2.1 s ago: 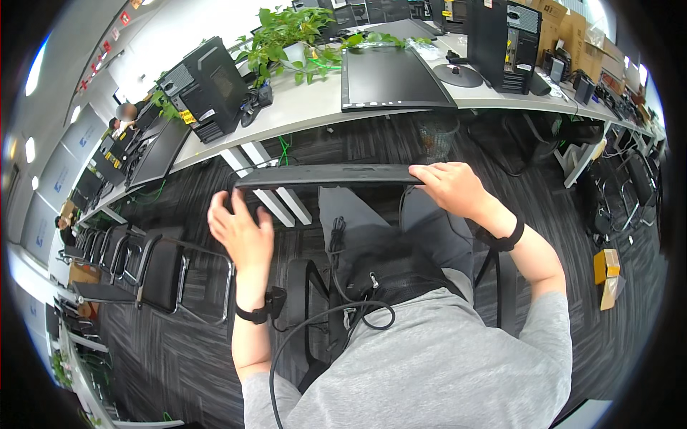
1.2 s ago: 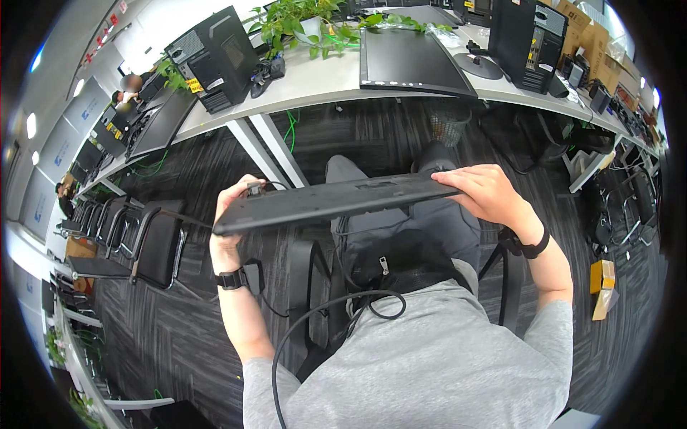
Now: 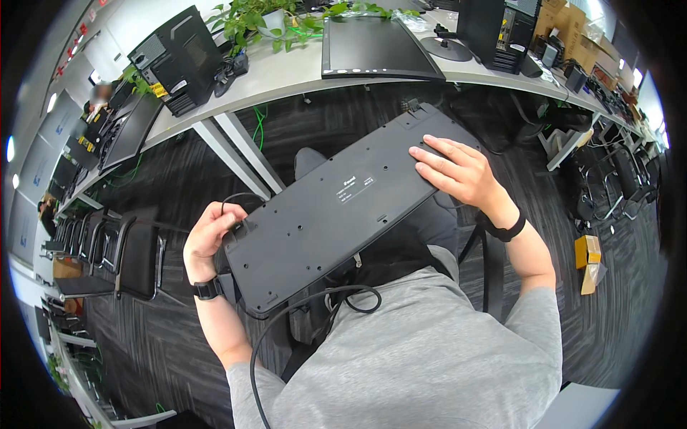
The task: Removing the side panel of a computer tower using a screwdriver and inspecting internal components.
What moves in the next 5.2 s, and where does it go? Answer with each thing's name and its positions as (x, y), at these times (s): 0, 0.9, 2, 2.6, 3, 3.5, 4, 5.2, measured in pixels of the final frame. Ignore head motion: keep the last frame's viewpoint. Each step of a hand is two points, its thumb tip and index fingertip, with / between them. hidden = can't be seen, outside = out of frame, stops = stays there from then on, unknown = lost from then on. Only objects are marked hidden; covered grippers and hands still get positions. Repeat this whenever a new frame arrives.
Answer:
black keyboard: (349, 206) (334, 183) (329, 177) (332, 175) (330, 171) (331, 170) (326, 136) (268, 107)
black keyboard cable: (238, 197) (219, 179) (218, 171) (222, 170) (220, 169) (220, 169) (207, 166) (204, 171)
left hand: (238, 218)/(246, 214) (220, 211)/(225, 199) (217, 195)/(226, 189) (221, 194)/(229, 188) (219, 194)/(229, 189) (218, 194)/(229, 188) (206, 193)/(217, 182) (213, 183)/(228, 167)
right hand: (430, 170)/(424, 165) (427, 173)/(420, 105) (422, 174)/(407, 170) (418, 175)/(408, 169) (420, 174)/(410, 170) (423, 171)/(413, 169) (426, 128)/(452, 104) (300, 128)/(312, 110)

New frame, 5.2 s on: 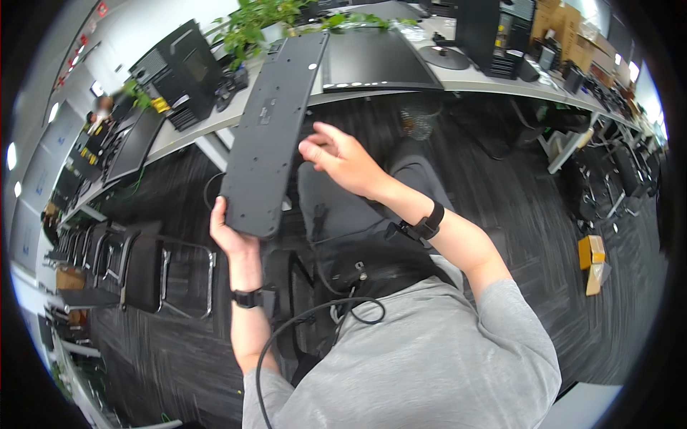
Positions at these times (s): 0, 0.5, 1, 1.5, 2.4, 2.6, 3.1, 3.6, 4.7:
black keyboard: (270, 123) (245, 135) (271, 101) (273, 108) (266, 116) (261, 114) (265, 123) (272, 120) (277, 195)
black keyboard cable: (208, 188) (209, 189) hidden hidden hidden (285, 146) (277, 135) (294, 119) (257, 196)
left hand: (217, 199)/(232, 183) (227, 198)/(223, 198) (273, 152)/(260, 145) (276, 155)/(270, 139) (265, 162)/(276, 164) (245, 161)/(260, 163) (257, 173)/(286, 180) (219, 186)/(244, 185) (273, 215)/(284, 216)
right hand: (302, 145)/(314, 125) (279, 174)/(290, 159) (294, 129)/(278, 147) (274, 129)/(274, 145) (276, 141)/(274, 150) (289, 150)/(287, 155) (270, 128)/(267, 136) (296, 113)/(290, 122) (256, 185)/(252, 193)

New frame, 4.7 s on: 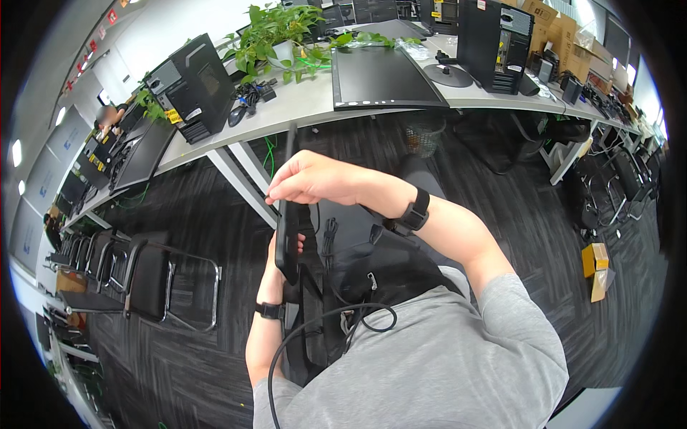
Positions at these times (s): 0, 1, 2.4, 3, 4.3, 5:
black keyboard: (288, 209) (280, 238) (286, 148) (301, 115) (285, 111) (285, 111)
black keyboard cable: (275, 206) (246, 193) (341, 111) (330, 118) (299, 104) (302, 125)
left hand: (284, 228)/(295, 230) (237, 197)/(246, 212) (340, 107)/(340, 119) (331, 107)/(327, 120) (296, 103)/(311, 105) (277, 107)/(281, 113)
right hand: (274, 196)/(270, 203) (263, 186)/(263, 184) (319, 185)/(325, 160) (294, 166)/(310, 155) (307, 104)/(306, 101) (310, 135)/(312, 118)

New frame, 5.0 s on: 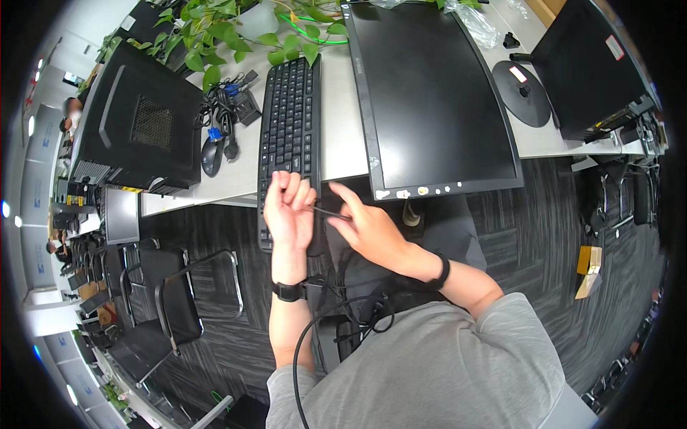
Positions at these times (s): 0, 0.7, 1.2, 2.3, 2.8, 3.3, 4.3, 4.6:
black keyboard cable: (320, 210) (290, 186) (273, 197) (308, 206) (273, 200) (272, 217) (272, 204) (267, 204)
left hand: (273, 172)/(283, 189) (284, 190)/(301, 202) (279, 188)/(292, 193) (336, 215)/(328, 212) (273, 196)/(280, 214) (246, 193)/(267, 212) (268, 198)/(286, 217) (273, 191)/(292, 203)
right hand: (335, 224)/(333, 191) (309, 185)/(304, 178) (306, 221)/(292, 205) (326, 217)/(328, 213) (327, 200)/(320, 190) (305, 242)/(296, 226) (324, 205)/(316, 199) (296, 227)/(284, 210)

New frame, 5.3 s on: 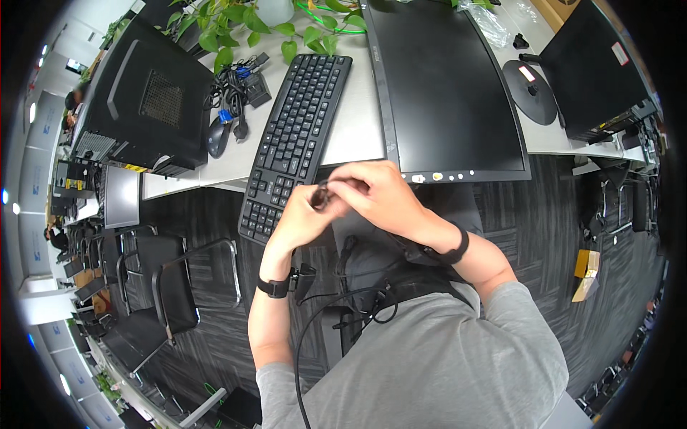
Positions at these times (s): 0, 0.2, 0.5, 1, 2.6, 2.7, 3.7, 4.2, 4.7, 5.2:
black keyboard cable: (321, 196) (290, 186) (299, 186) (286, 196) (290, 187) (287, 187) (328, 189) (305, 163) (310, 196) (296, 183)
left hand: (345, 201)/(334, 203) (317, 181)/(308, 200) (323, 189)/(313, 196) (254, 170)/(278, 191) (317, 185)/(304, 198) (308, 180)/(296, 196) (340, 193)/(335, 187) (301, 177)/(305, 174) (296, 200)/(299, 194) (289, 193)/(284, 185)
right hand: (339, 188)/(338, 182) (336, 178)/(333, 176) (336, 183)/(329, 174) (315, 231)/(306, 212) (335, 189)/(331, 176) (330, 186)/(323, 173) (309, 194)/(324, 182) (333, 173)/(334, 165) (295, 164)/(292, 157) (309, 216)/(318, 214)

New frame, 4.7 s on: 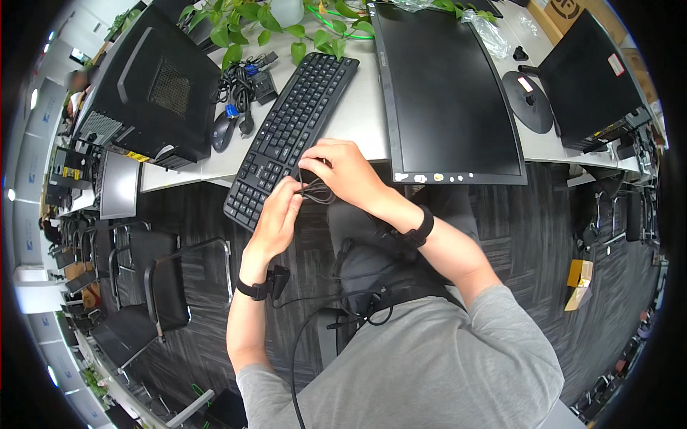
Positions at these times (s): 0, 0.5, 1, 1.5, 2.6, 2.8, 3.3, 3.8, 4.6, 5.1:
black keyboard cable: (313, 192) (301, 178) (292, 176) (311, 197) (293, 177) (285, 192) (282, 169) (293, 170) (287, 172) (287, 174)
left hand: (300, 196)/(303, 190) (292, 190)/(288, 181) (287, 183)/(281, 180) (301, 206)/(298, 200) (285, 185)/(280, 179) (293, 191)/(290, 183) (272, 181)/(268, 173) (281, 181)/(282, 170) (271, 186)/(275, 175) (272, 188)/(275, 176)
right hand: (301, 159)/(298, 152) (312, 211)/(322, 210) (325, 201)/(328, 198) (291, 167)/(296, 162) (309, 220)/(311, 220) (303, 190)/(307, 184) (302, 197)/(301, 201) (314, 210)/(301, 194) (302, 204)/(299, 212) (300, 181)/(299, 185)

